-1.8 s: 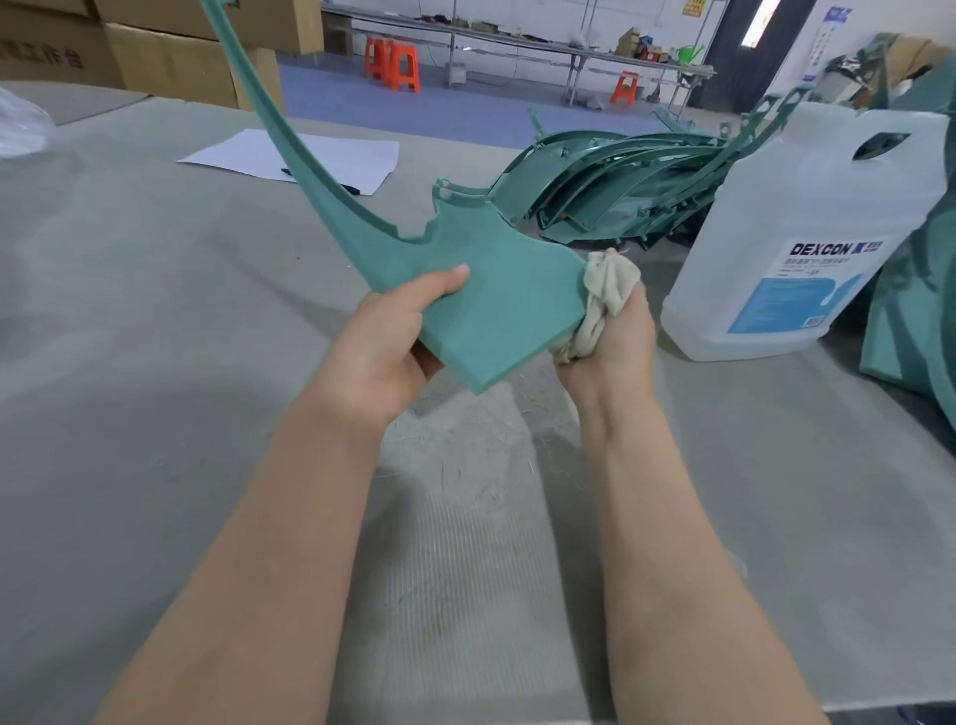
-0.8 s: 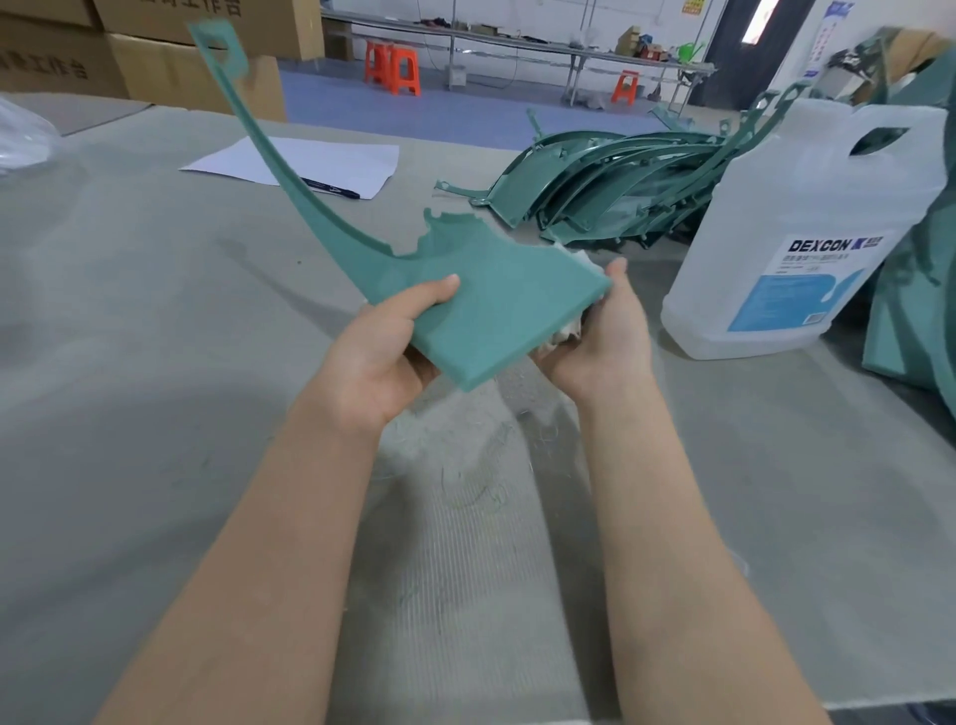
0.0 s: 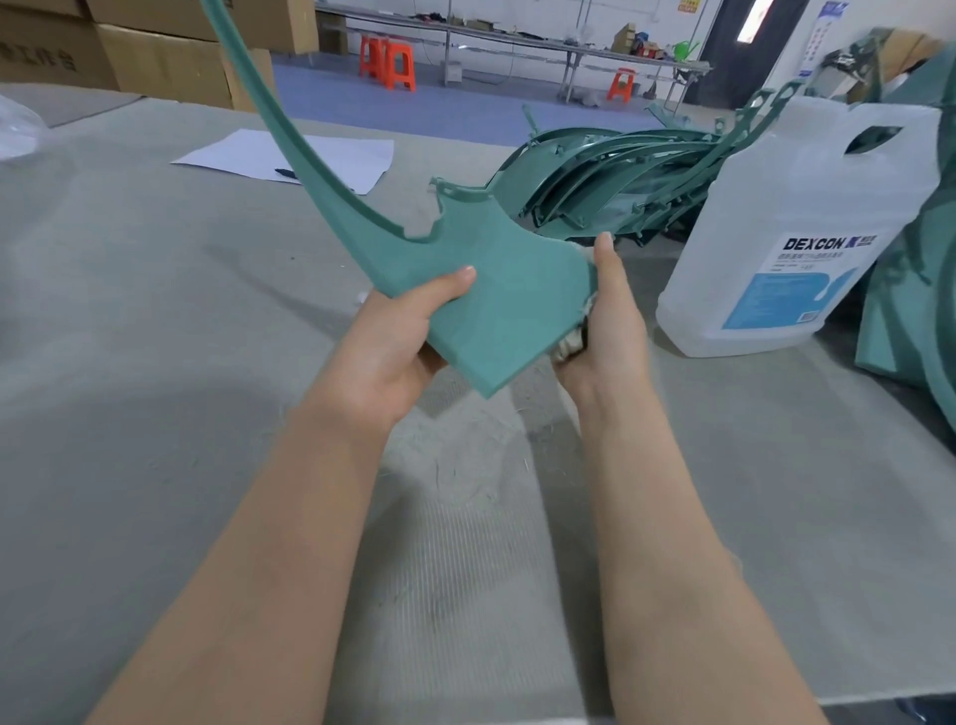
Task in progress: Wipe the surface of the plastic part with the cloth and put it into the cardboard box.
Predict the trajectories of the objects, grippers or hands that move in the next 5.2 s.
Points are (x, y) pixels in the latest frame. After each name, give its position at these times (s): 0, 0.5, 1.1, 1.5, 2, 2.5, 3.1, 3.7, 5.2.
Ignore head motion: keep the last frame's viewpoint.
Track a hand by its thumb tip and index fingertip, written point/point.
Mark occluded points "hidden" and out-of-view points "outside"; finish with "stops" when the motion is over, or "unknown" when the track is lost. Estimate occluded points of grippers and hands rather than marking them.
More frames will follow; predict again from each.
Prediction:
green plastic part with curved arm: (485, 269) (461, 252) (455, 266) (443, 264) (469, 282) (444, 279) (406, 184) (409, 256) (465, 177)
off-white cloth: (569, 344) (571, 297) (582, 288) (532, 330) (589, 262) (526, 343) (471, 302) (497, 214) (501, 230)
left hand: (472, 273)/(474, 247) (446, 257)/(448, 236) (436, 266)/(436, 246) (428, 262)/(431, 245) (453, 280)/(457, 263) (429, 272)/(431, 257) (351, 192)/(408, 172) (375, 235)/(407, 234) (368, 168)/(484, 209)
right hand: (586, 239)/(557, 263) (574, 230)/(540, 233) (625, 239)/(551, 240) (573, 230)/(499, 259) (585, 257)/(568, 268) (559, 235)/(512, 268) (458, 280)/(441, 267) (502, 220)/(498, 189) (473, 264)/(487, 204)

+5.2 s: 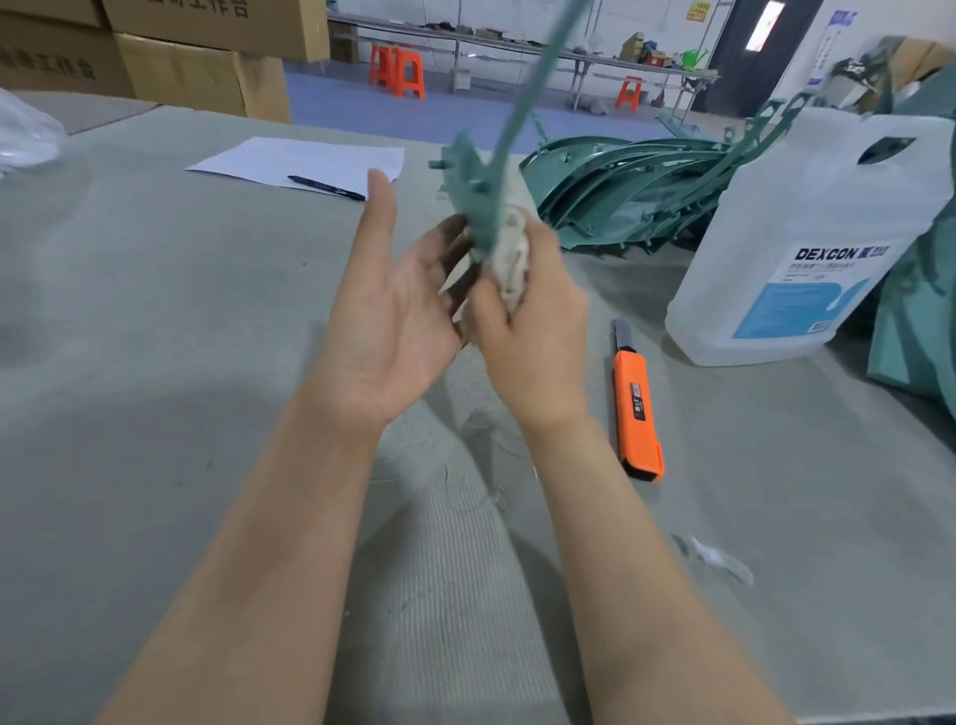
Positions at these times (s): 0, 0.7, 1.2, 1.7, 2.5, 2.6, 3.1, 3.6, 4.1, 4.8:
green plastic part with curved arm: (478, 187) (504, 329) (473, 219) (490, 247) (418, 318) (533, 257) (451, 259) (419, 227) (474, 269) (416, 221)
off-white cloth: (512, 239) (599, 272) (396, 187) (413, 207) (441, 196) (429, 183) (546, 264) (506, 266) (584, 253) (557, 227)
left hand: (383, 178)/(496, 218) (499, 264)/(539, 278) (401, 206)/(473, 213) (334, 199)/(441, 198) (371, 197)/(482, 204) (361, 192)/(467, 195) (426, 240)/(451, 225) (359, 202)/(430, 193) (426, 228)/(486, 234) (359, 202)/(426, 197)
right hand: (484, 273)/(499, 213) (578, 234)/(585, 302) (403, 270)/(412, 216) (400, 272)/(405, 218) (436, 252)/(432, 215) (419, 267)/(413, 230) (572, 257)/(541, 287) (486, 279)/(472, 262) (553, 256)/(538, 240) (546, 249)/(532, 224)

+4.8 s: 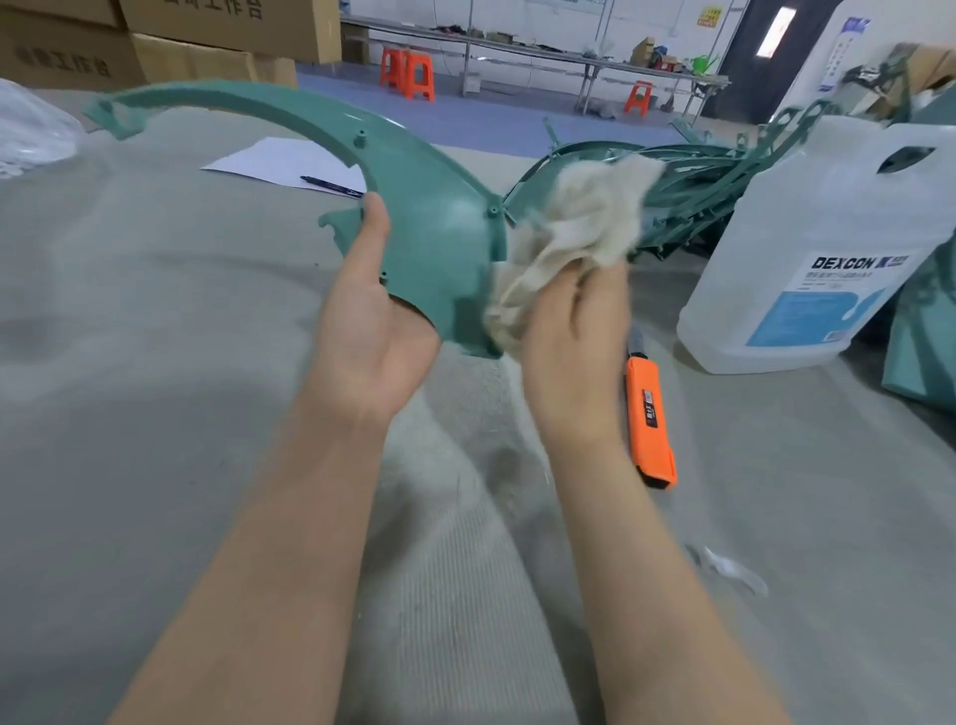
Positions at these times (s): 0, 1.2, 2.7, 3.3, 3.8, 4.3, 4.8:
green plastic part with curved arm: (433, 224) (557, 218) (457, 288) (548, 217) (483, 200) (468, 279) (503, 280)
off-white cloth: (575, 232) (514, 368) (345, 207) (498, 261) (406, 239) (368, 237) (437, 233)
left hand: (377, 204)/(444, 200) (426, 221)/(427, 240) (387, 226)/(348, 199) (548, 261)/(517, 295) (489, 250)/(442, 205) (360, 238)/(317, 210) (440, 249)/(403, 202)
right hand: (564, 254)/(549, 228) (613, 232)/(558, 220) (494, 243)/(438, 310) (594, 237)/(491, 262) (512, 232)/(453, 272) (508, 232)/(430, 239) (527, 241)/(438, 244)

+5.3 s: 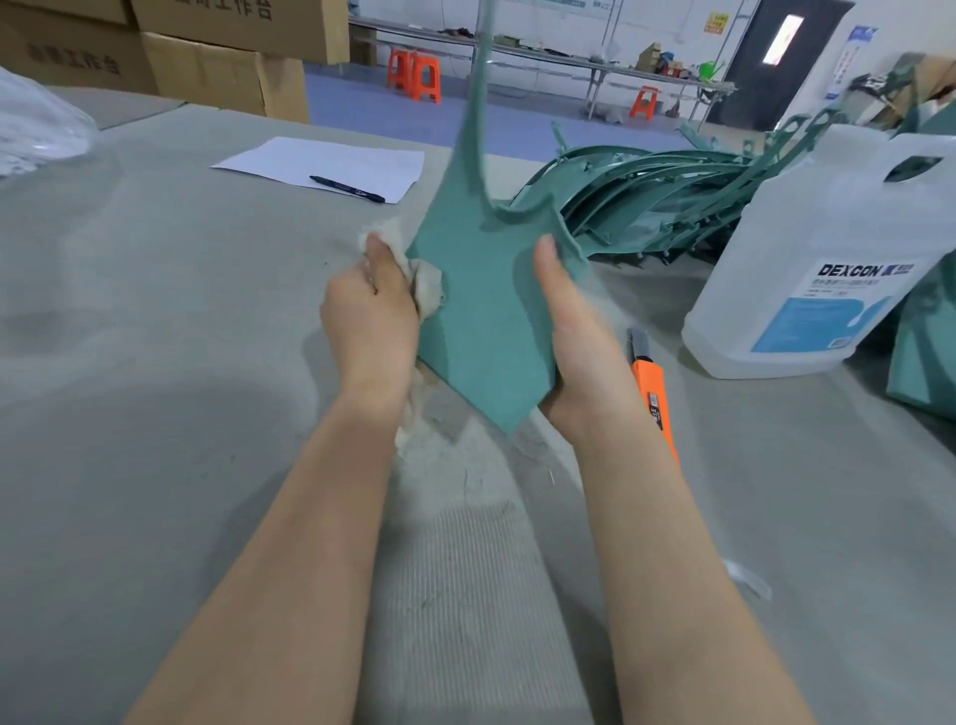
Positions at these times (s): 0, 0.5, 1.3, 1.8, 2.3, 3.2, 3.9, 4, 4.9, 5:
green plastic part with curved arm: (485, 292) (477, 251) (484, 236) (487, 305) (531, 258) (484, 288) (534, 322) (546, 286) (635, 244) (651, 234)
off-white cloth: (411, 281) (418, 323) (430, 345) (369, 265) (456, 278) (329, 258) (297, 285) (323, 286) (369, 330) (373, 339)
left hand: (367, 236)/(389, 304) (381, 249)/(413, 275) (389, 262)/(421, 268) (263, 224)/(328, 212) (509, 260)/(416, 229) (330, 223)/(350, 250) (249, 236)/(273, 244) (279, 241)/(282, 254) (331, 264)/(344, 279) (343, 263)/(361, 283)
right hand: (523, 237)/(476, 268) (522, 272)/(509, 268) (475, 280)/(485, 284) (510, 295)/(501, 300) (547, 267)/(559, 250) (514, 264)/(505, 267) (581, 280)/(563, 289) (625, 245)/(576, 262) (613, 268)/(619, 253) (626, 267)/(632, 248)

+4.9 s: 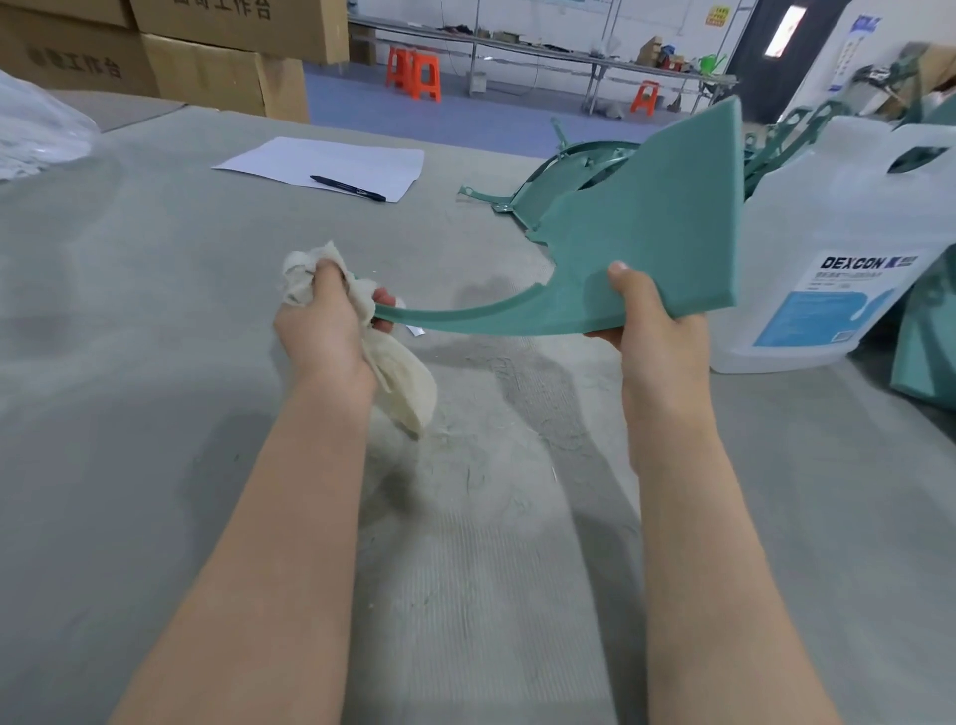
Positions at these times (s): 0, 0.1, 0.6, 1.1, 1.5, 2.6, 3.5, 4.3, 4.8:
green plastic part with curved arm: (635, 239) (651, 229) (662, 230) (700, 230) (673, 248) (681, 262) (648, 263) (631, 260) (646, 248)
off-white cloth: (370, 329) (374, 337) (345, 298) (419, 302) (417, 289) (420, 295) (421, 307) (415, 319) (417, 308)
left hand: (332, 263)/(345, 278) (343, 262)/(362, 282) (246, 234)/(314, 245) (384, 236)/(420, 243) (367, 218)/(394, 277) (375, 219)/(401, 260) (360, 223)/(388, 250) (329, 261)/(353, 289) (346, 267)/(376, 260)
right hand: (613, 264)/(620, 248) (626, 262)/(632, 243) (646, 265)/(648, 255) (692, 263)/(707, 253) (665, 270)/(675, 267) (671, 281)/(678, 277) (641, 283)/(652, 269) (625, 282)/(632, 273) (632, 269)/(638, 262)

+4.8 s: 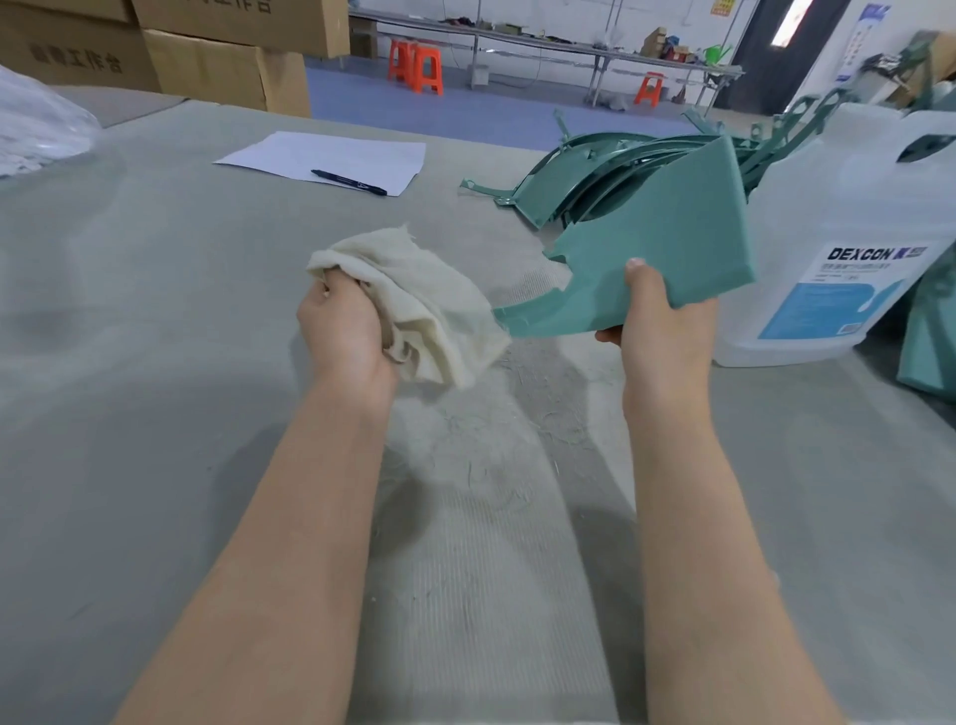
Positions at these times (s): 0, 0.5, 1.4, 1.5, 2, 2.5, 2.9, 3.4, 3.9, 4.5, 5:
green plastic part with curved arm: (650, 239) (635, 228) (546, 223) (527, 265) (495, 329) (491, 347) (498, 324) (502, 329) (524, 294) (548, 281) (537, 275)
off-white cloth: (418, 302) (396, 282) (404, 283) (367, 277) (372, 269) (377, 262) (380, 258) (408, 237) (424, 276) (458, 251) (417, 262)
left hand: (347, 260)/(376, 253) (330, 261)/(347, 239) (387, 233)/(392, 230) (360, 221)/(378, 235) unknown
right hand: (635, 261)/(641, 253) (622, 252)/(630, 242) (661, 176)/(544, 202) (712, 194)/(567, 200) (547, 314)/(523, 265) (537, 330)/(520, 273) (549, 289)/(541, 273) (530, 315)/(525, 321) (596, 268)/(604, 258) (619, 257)/(637, 246) (620, 258)/(636, 248)

